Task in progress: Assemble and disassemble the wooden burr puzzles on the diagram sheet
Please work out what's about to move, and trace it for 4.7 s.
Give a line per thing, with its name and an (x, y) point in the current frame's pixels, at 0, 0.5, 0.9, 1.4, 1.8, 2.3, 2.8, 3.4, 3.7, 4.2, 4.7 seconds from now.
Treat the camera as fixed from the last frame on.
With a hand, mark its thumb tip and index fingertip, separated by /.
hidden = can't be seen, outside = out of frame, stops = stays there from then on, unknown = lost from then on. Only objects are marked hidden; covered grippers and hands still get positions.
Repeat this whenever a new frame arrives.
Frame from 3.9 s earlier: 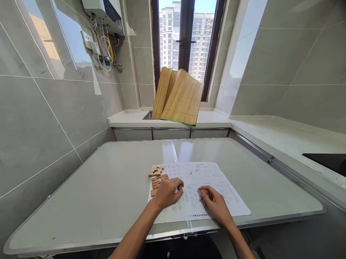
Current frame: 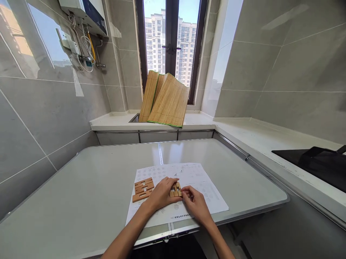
light notched wooden puzzle piece: (179, 189) (181, 189) (180, 183) (178, 185) (171, 197) (173, 195) (184, 186) (181, 186) stops
light notched wooden puzzle piece: (176, 189) (167, 182) (171, 180) (171, 181) (176, 185) (175, 185) (167, 178) (179, 187) (186, 182) stops
light notched wooden puzzle piece: (172, 192) (172, 192) (172, 192) (173, 190) (172, 190) (170, 188) (173, 192) (172, 192) (173, 192) (171, 183) (171, 187)
left hand: (182, 201)/(181, 181) (173, 196)/(170, 177) (174, 196)/(172, 176) (176, 196)/(173, 178) (171, 199)/(178, 182) (179, 201)/(176, 182) (174, 189)/(167, 173) (179, 202)/(179, 180) (175, 199)/(175, 189) (173, 190)/(170, 184) (174, 196)/(172, 190)
right hand: (183, 192)/(181, 193) (179, 195)/(180, 192) (183, 190)/(182, 185) (182, 192)/(181, 187) (177, 201)/(174, 196) (180, 196)/(178, 194) (187, 189)/(188, 190) (179, 193)/(177, 192) (186, 187)/(183, 189) stops

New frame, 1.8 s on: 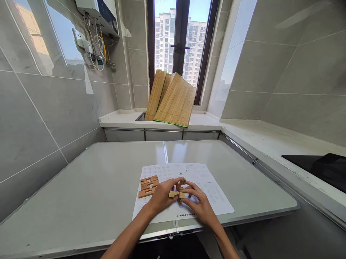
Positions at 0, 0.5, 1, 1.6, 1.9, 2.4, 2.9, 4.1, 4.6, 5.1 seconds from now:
light notched wooden puzzle piece: (177, 194) (179, 192) (189, 184) (187, 184) stops
light notched wooden puzzle piece: (182, 183) (181, 182) (173, 176) (185, 184) (193, 180) (192, 180) (192, 180) (180, 186) (179, 191) (178, 191)
light notched wooden puzzle piece: (178, 187) (176, 185) (178, 189) (178, 189) (178, 189) (176, 181) (176, 185) (182, 193) (182, 191) (182, 188)
left hand: (176, 196)/(184, 180) (184, 199)/(182, 180) (179, 186)/(173, 170) (184, 199)/(185, 178) (181, 196)/(180, 187) (178, 188)/(175, 181) (179, 194)/(177, 187) (186, 202)/(185, 176) (186, 202)/(184, 176) (184, 197)/(183, 176)
right hand: (183, 198)/(180, 193) (186, 194)/(183, 192) (192, 188)/(193, 189) (185, 191)/(183, 190) (192, 186)/(189, 187) (192, 186)/(189, 188) (192, 186)/(190, 188) (188, 192)/(182, 186) (187, 193)/(185, 189) (188, 191)/(185, 188)

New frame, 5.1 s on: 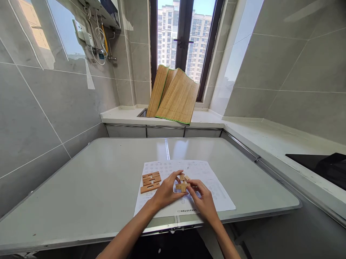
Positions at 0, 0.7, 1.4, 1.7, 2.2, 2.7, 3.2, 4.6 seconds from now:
light notched wooden puzzle piece: (187, 178) (187, 178) (187, 178) (191, 183) (194, 179) (194, 179) (195, 178) (183, 183)
light notched wooden puzzle piece: (180, 186) (185, 184) (180, 174) (181, 177) (185, 176) (187, 183) (185, 187) (183, 186)
light notched wooden puzzle piece: (183, 184) (186, 181) (176, 170) (179, 172) (181, 180) (181, 183) (180, 181) (180, 179)
left hand: (186, 193)/(184, 172) (189, 193)/(185, 176) (179, 173)/(179, 173) (181, 177)/(179, 173) (183, 179)/(183, 174) (183, 180)/(184, 176) (182, 181)/(185, 175) (180, 179)/(181, 176)
right hand: (189, 187)/(187, 184) (190, 187)/(191, 182) (195, 184)/(196, 181) (193, 186)/(192, 184) (197, 181)/(198, 177) (198, 181)/(197, 180) (202, 181)/(198, 175) (189, 180)/(193, 190)

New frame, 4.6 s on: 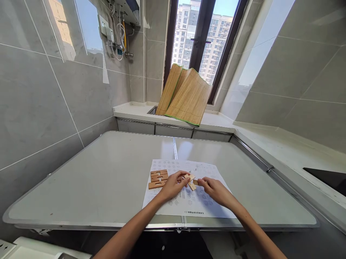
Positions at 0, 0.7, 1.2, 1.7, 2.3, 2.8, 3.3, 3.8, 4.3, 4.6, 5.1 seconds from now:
light notched wooden puzzle piece: (196, 182) (194, 183) (195, 182) (192, 185) (192, 184) (195, 189) (196, 182) (213, 167) stops
light notched wooden puzzle piece: (192, 186) (191, 189) (194, 187) (191, 190) (190, 185) (195, 193) (196, 185) (212, 167) stops
light notched wooden puzzle piece: (189, 178) (189, 180) (190, 180) (188, 183) (188, 185) (190, 189) (193, 182) (211, 167) stops
left hand: (190, 178)/(191, 176) (193, 182)/(191, 179) (199, 199)/(197, 173) (192, 196)/(195, 171) (192, 196)/(197, 176) (198, 203)/(200, 175) (196, 196)/(193, 169) (189, 192)/(194, 184) (186, 195)/(190, 194) (171, 198)/(170, 201) (170, 196)/(167, 201)
right hand: (199, 180)/(202, 191) (198, 184)/(194, 175) (198, 181)/(195, 174) (195, 182)/(194, 177) (195, 185)/(193, 176) (199, 183)/(201, 192) (200, 175)/(204, 190) (218, 163)/(217, 173) (205, 187)/(207, 198) (207, 187)/(207, 197) (208, 185)/(208, 196)

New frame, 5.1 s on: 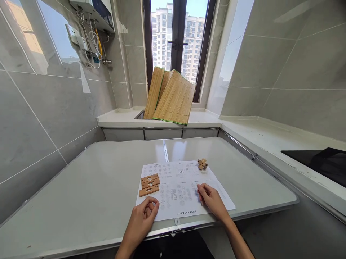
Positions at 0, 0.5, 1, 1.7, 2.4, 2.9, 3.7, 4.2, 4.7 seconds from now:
brown slotted wooden slat: (149, 191) (149, 191) (149, 191) (152, 190) (166, 197) (173, 192) (172, 196) (169, 201) (163, 206)
brown notched wooden slat: (150, 183) (150, 183) (150, 183) (153, 183) (165, 189) (161, 185) (161, 199) (161, 202) (165, 206)
brown notched wooden slat: (150, 178) (150, 178) (150, 178) (153, 177) (165, 180) (165, 190) stops
left hand: (160, 204)/(159, 208) (160, 203)/(158, 207) (160, 202)/(158, 206) (154, 190)/(149, 176) (160, 182)/(156, 188) (155, 183)/(154, 191) (154, 196)/(155, 204) (155, 198)/(154, 206) (159, 200)/(157, 209)
right hand: (198, 185)/(199, 196) (198, 185)/(199, 195) (199, 184)/(199, 195) (199, 184)/(200, 195) (170, 203)/(174, 188) (170, 199)/(177, 182) (171, 214)/(175, 189) (166, 219)/(171, 192) (162, 228)/(166, 196)

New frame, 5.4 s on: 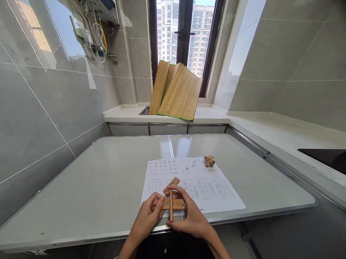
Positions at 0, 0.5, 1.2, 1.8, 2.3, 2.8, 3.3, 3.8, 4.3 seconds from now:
brown slotted wooden slat: (171, 205) (174, 203) (173, 203) (171, 201) (158, 180) (154, 186) (154, 186) (154, 186) (149, 187)
brown notched wooden slat: (172, 204) (171, 202) (171, 201) (169, 201) (157, 184) (154, 190) (154, 191) (153, 191) (149, 190)
brown notched wooden slat: (172, 186) (172, 186) (172, 186) (172, 186) (170, 188) (175, 182) (178, 179) (177, 183) (154, 189)
left hand: (167, 197)/(166, 206) (163, 195)/(161, 204) (164, 195)/(162, 204) (162, 195)/(160, 204) (157, 189)/(158, 186) (155, 191)/(158, 192) (153, 189)/(159, 192) (152, 190)/(159, 191) (148, 190)/(152, 198)
right hand: (171, 225)/(169, 189) (172, 222)/(172, 188) (170, 224)/(171, 187) (171, 225)/(172, 185) (168, 194)/(172, 178) (172, 190)/(176, 173) (181, 177)/(180, 171) (178, 179)/(175, 182) (162, 192)/(154, 185)

